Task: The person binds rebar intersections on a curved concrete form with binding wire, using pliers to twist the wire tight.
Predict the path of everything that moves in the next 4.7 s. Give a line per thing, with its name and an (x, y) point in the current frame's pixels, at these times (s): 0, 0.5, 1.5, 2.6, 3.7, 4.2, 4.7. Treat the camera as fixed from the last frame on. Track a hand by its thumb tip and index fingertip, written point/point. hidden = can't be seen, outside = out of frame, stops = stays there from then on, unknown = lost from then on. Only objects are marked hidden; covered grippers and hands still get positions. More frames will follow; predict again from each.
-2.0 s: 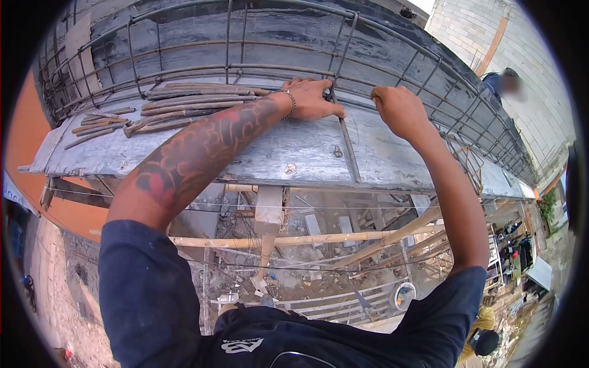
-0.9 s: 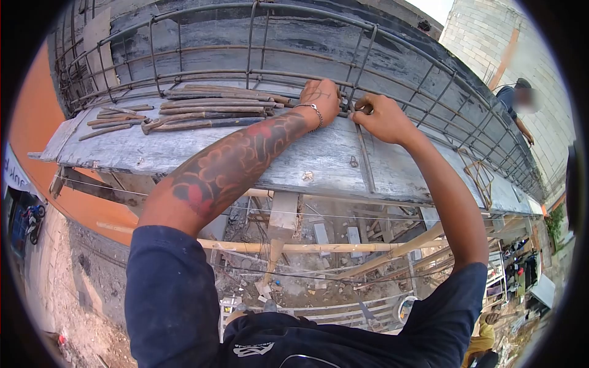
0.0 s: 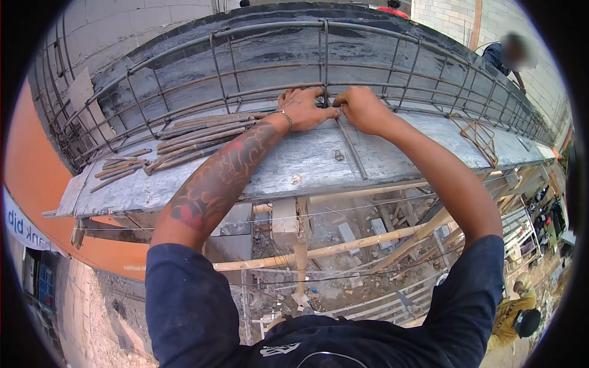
short straight rebar rod: (350, 144) (350, 142) (356, 137) (355, 143) (358, 135) (353, 139) (359, 142)
left hand: (338, 116)/(321, 95) (335, 114)/(312, 95) (321, 87)/(326, 94) (336, 102)/(332, 110) (324, 95)/(323, 104) (319, 100)/(313, 103) (324, 119)/(325, 101)
right hand: (346, 106)/(338, 104) (343, 103)/(337, 101) (328, 102)/(329, 106) (330, 99)/(331, 103) (333, 93)/(329, 99) (338, 105)/(330, 107) (335, 101)/(329, 99)

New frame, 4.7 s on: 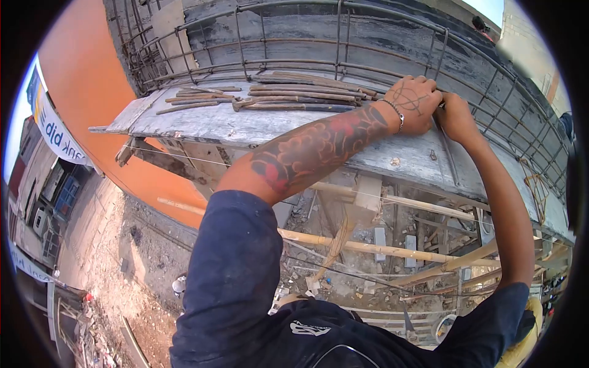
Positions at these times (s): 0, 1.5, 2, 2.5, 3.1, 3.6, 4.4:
short straight rebar rod: (448, 152) (440, 148) (442, 149) (442, 151) (440, 148) (439, 145) (444, 123)
left hand: (427, 118)/(432, 103) (438, 115)/(427, 103) (437, 124)/(425, 99) (438, 130)/(424, 94) (440, 130)/(422, 96) (439, 125)/(420, 95) (426, 125)/(418, 88)
right hand: (437, 106)/(431, 102) (436, 110)/(438, 109) (443, 111)/(446, 112) (443, 120)/(449, 113) (460, 129)/(464, 130) (459, 159)/(472, 171) (452, 145)/(456, 149)

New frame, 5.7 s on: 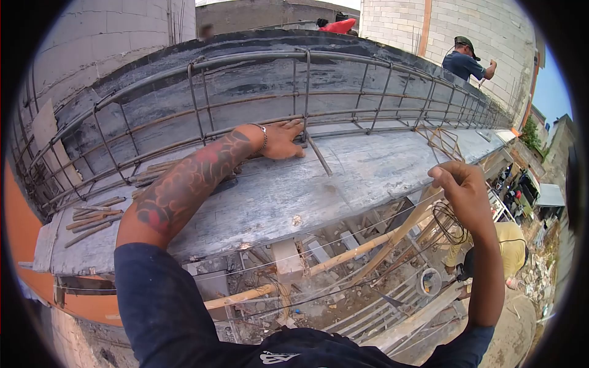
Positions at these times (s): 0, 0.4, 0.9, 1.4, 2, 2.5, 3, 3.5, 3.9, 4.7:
short straight rebar rod: (318, 155) (318, 155) (318, 156) (317, 156) (320, 157) (322, 166) (324, 163) stops
coil of thin binding wire: (449, 221) (437, 209) (400, 167) (365, 174) (351, 157) (340, 172) (342, 159) (346, 141) (352, 144) (353, 144)
right hand: (435, 172)/(434, 179) (425, 164)/(418, 160) (370, 128)/(366, 130) (356, 145)/(356, 156) (328, 138)/(318, 142) (306, 148)/(313, 144) (312, 147)/(324, 153) (314, 145)/(327, 151) stops

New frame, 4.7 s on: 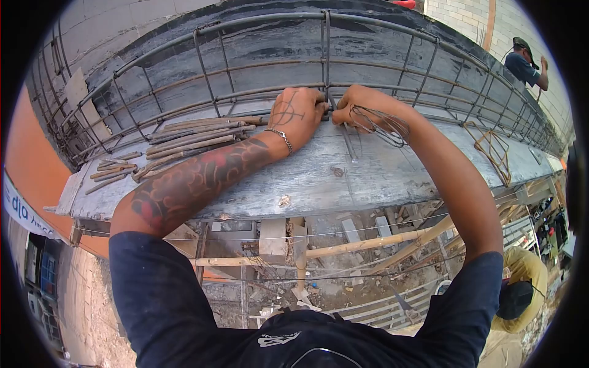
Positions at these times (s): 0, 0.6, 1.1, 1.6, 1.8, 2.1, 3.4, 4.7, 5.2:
short straight rebar rod: (346, 138) (337, 145) (337, 144) (327, 139) (323, 139) (328, 135) (325, 152) (339, 139) (340, 137)
coil of thin binding wire: (379, 125) (376, 134) (359, 100) (319, 73) (310, 43) (293, 48) (320, 112) (377, 139) (393, 141)
left hand: (322, 107)/(316, 103) (319, 109)/(324, 105) (324, 106)/(328, 102) (325, 103)/(326, 99) (329, 102)/(325, 100) (331, 89)/(320, 98) (327, 126)/(319, 122) (321, 123)/(324, 99) (329, 128)/(324, 106)
right hand: (336, 121)/(347, 125) (326, 124)/(344, 122) (337, 102)/(333, 112) (334, 106)/(334, 119) (331, 101)/(333, 114) (331, 106)/(333, 114) (328, 97)/(329, 108) (334, 108)/(339, 109) (338, 105)/(342, 108)

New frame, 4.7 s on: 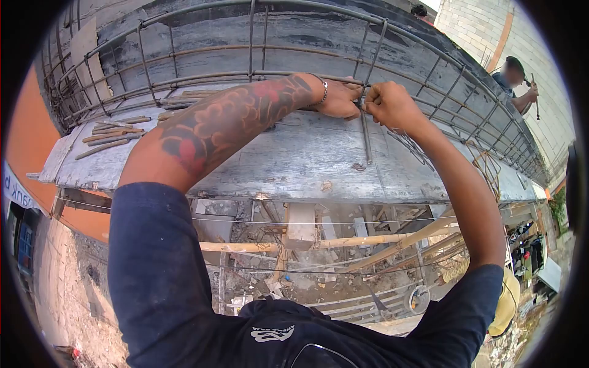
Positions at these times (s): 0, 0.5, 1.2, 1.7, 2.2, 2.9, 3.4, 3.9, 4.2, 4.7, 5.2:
coil of thin binding wire: (405, 143) (418, 148) (420, 156) (413, 151) stops
long-handled pincer pliers: hidden hidden hidden hidden hidden (285, 170) (445, 123) (411, 103) (399, 104) (393, 103) (390, 100)
left hand: (355, 119)/(355, 97) (365, 125)/(355, 103) (371, 128)/(356, 97) (372, 128)/(363, 95) unknown
right hand: (367, 107)/(370, 108) (371, 105)/(373, 108) (374, 115)/(375, 109) (214, 172)/(215, 141) (223, 159)/(229, 140) (330, 200)/(353, 193) (474, 152)/(479, 169) (462, 143)/(474, 132) (450, 140)/(457, 124) (445, 142)/(459, 133) (437, 111)/(454, 117)

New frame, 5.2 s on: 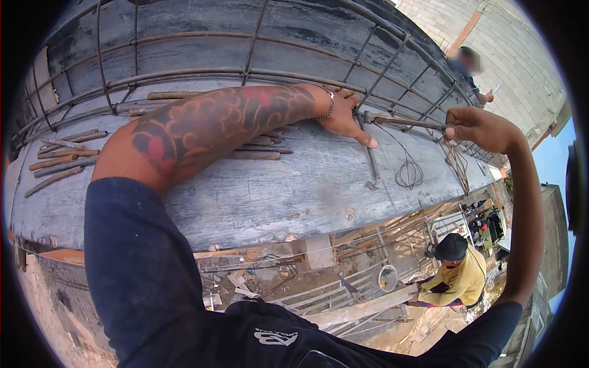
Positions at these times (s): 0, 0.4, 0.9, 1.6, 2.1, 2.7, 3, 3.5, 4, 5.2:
short straight rebar rod: (371, 156) (370, 154) (371, 153) (384, 159) stops
coil of thin binding wire: (409, 174) (409, 174) (409, 174) (409, 174) (409, 174) (409, 174) (409, 174) (409, 174) hidden (388, 162)
long-handled pincer pliers: (410, 122) (407, 113) (408, 109) (425, 112) (442, 118) (436, 132) (429, 141) (421, 137) (425, 141) (428, 135)
left hand: (371, 152)/(354, 99) (369, 152)/(353, 98) (373, 150)/(352, 98) (407, 135)/(398, 95) (436, 143)/(420, 131) (421, 148)/(411, 140) (425, 147)/(432, 121) (407, 74)/(373, 44) (398, 80)/(399, 66) (418, 147)/(407, 133)
right hand: (445, 134)/(455, 137) (443, 114)/(456, 119) (433, 109)/(466, 115) (446, 124)/(457, 103) (450, 118)/(463, 106) (453, 128)/(459, 121) (436, 157)/(450, 164) (434, 156)/(447, 166) (435, 156)/(450, 169) (440, 156)/(445, 153)

